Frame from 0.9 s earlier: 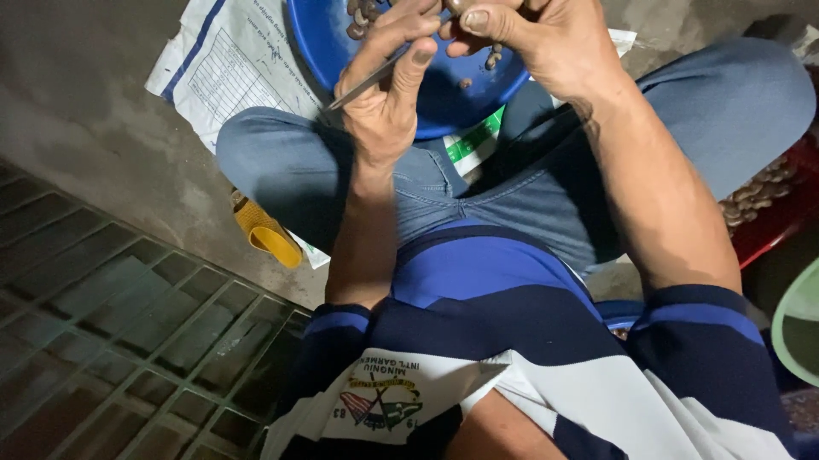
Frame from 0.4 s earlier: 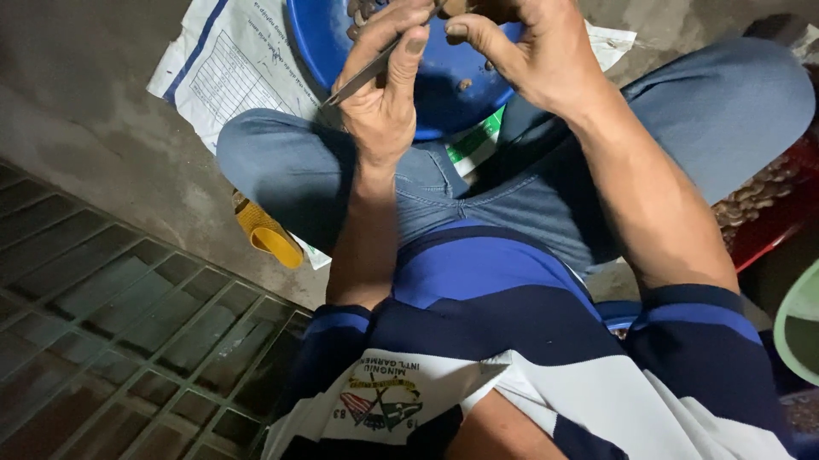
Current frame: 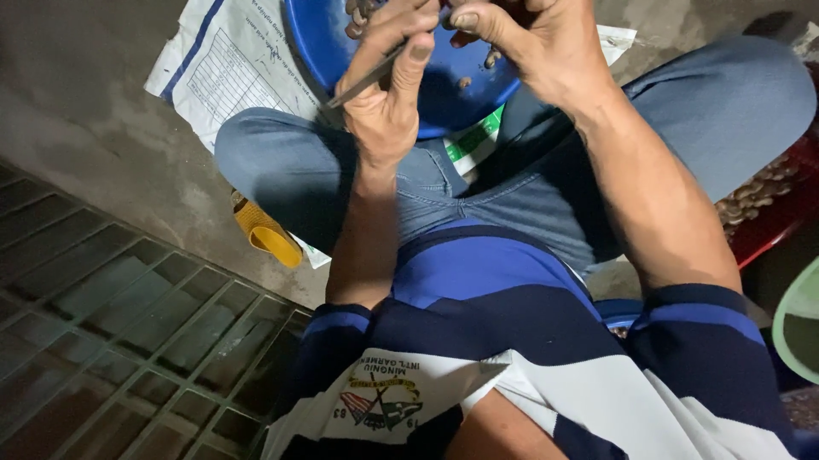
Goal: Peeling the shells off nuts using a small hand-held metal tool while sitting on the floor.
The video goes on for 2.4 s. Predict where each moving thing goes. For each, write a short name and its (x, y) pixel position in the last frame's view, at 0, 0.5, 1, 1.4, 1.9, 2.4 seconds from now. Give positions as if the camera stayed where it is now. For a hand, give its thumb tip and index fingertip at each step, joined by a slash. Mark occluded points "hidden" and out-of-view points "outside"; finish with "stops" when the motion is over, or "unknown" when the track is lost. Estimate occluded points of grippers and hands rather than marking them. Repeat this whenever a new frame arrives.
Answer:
left hand: (433, 54)/(431, 23) (419, 48)/(413, 17) (421, 46)/(415, 14) (439, 49)/(431, 19) (431, 49)/(422, 13) (431, 45)/(424, 13)
right hand: (462, 21)/(457, 6) (464, 24)/(459, 9) (470, 28)/(453, 3) (464, 24)/(459, 9) (471, 20)/(456, 1) (476, 12)/(455, 0)

